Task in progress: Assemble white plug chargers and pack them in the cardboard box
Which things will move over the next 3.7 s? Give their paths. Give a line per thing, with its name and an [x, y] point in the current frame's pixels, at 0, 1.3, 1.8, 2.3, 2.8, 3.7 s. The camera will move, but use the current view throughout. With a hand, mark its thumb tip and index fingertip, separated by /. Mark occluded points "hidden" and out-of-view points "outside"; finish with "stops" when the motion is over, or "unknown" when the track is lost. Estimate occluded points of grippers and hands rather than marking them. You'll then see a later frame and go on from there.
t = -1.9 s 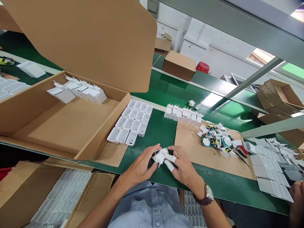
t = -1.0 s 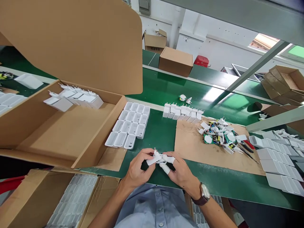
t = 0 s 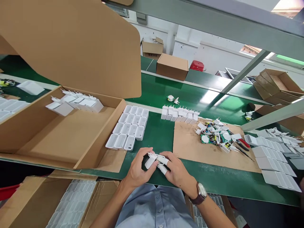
white plug charger: [153, 160] [163, 153] [165, 154] [164, 152] [163, 153] [160, 112]
left hand: [154, 159]/[153, 148] [158, 158]/[162, 158] [162, 159]/[167, 158] [170, 154]/[165, 154] [168, 155]/[164, 156] [160, 117]/[159, 116]
right hand: [161, 164]/[156, 158] [168, 160]/[163, 155] [169, 162]/[167, 151] [170, 163]/[167, 157] [170, 163]/[166, 158] [170, 168]/[170, 155]

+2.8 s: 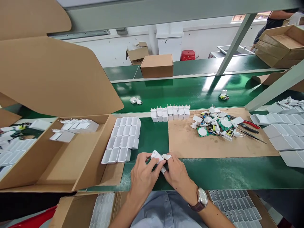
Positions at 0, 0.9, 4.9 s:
white plug charger: [157, 158] [146, 117] hidden
bunch of white plug chargers: [159, 115] [159, 115] [89, 127]
left hand: [160, 159]/[157, 161] [147, 122]/[146, 121] [107, 132]/[102, 138]

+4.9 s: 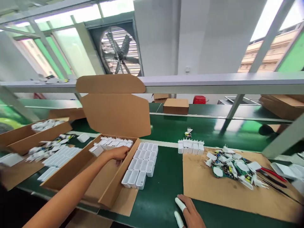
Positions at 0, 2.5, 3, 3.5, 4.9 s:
circuit board with white plug cap: [189, 134] [189, 134] [163, 127] [168, 125] [215, 181]
left hand: [134, 152]/[129, 157] [153, 144]/[155, 142] [167, 134]/[166, 130] [172, 129]/[171, 125] [196, 148]/[193, 143]
right hand: [184, 213]/[174, 201] [180, 208]/[173, 203] unknown

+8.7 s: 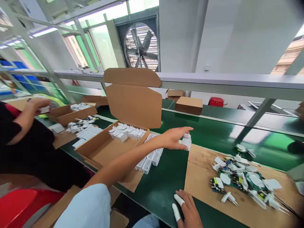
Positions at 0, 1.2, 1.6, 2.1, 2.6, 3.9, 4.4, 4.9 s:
white plug charger: [187, 141] [130, 141] hidden hidden hidden hidden hidden hidden
circuit board with white plug cap: [219, 185] [219, 185] [219, 185] [217, 188] [213, 189] [194, 185] [188, 196] [188, 193]
white charger shell: [156, 158] [156, 158] [156, 158] [154, 158] [167, 176] [171, 179] [169, 181] [167, 182]
left hand: [187, 150]/[193, 130] [129, 142]/[130, 140] [153, 170]/[159, 161] [153, 161]/[152, 162] [166, 182]/[165, 185] [171, 189]/[171, 168] unknown
right hand: [182, 209]/[174, 200] [184, 213]/[173, 198] [186, 205]/[182, 194] [223, 196]/[219, 185] [213, 192]/[212, 179] [193, 187]/[193, 176] [182, 212]/[187, 189] [187, 205]/[193, 186]

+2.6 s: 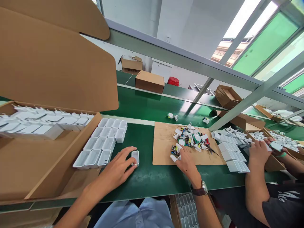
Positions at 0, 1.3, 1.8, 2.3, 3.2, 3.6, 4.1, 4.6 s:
circuit board with white plug cap: [175, 152] [162, 156] [157, 166] [157, 164] [144, 160] [143, 160] stops
left hand: [135, 164]/[135, 166] [140, 167]/[139, 148] unknown
right hand: [175, 154]/[175, 145] [162, 158]/[161, 148] [154, 180]/[155, 161] [157, 173]/[161, 156] [153, 167]/[148, 152] [152, 166]/[147, 152] [152, 166]/[145, 152] [151, 165]/[144, 151]

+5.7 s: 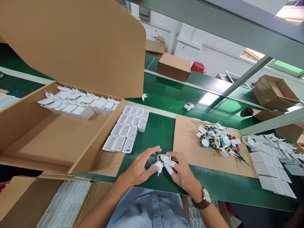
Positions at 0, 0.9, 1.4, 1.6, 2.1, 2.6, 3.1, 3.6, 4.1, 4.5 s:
circuit board with white plug cap: [189, 106] [189, 106] [189, 106] [168, 101] [187, 115] [196, 135] stops
left hand: [157, 166]/[160, 148] [159, 166]/[162, 155] [160, 169]/[164, 154] [163, 169]/[166, 152] [157, 166]/[163, 153] [158, 164]/[163, 154] [168, 172]/[162, 151] [168, 171]/[160, 150] [154, 166]/[161, 160] [162, 158]/[160, 158]
right hand: [168, 165]/[162, 158] [169, 167]/[162, 158] [175, 113]/[174, 106] [171, 104]/[171, 100] [187, 118]/[186, 113] [174, 170]/[169, 158] [169, 162]/[166, 157] [169, 162]/[166, 157] [166, 166]/[164, 156] [167, 167]/[166, 155]

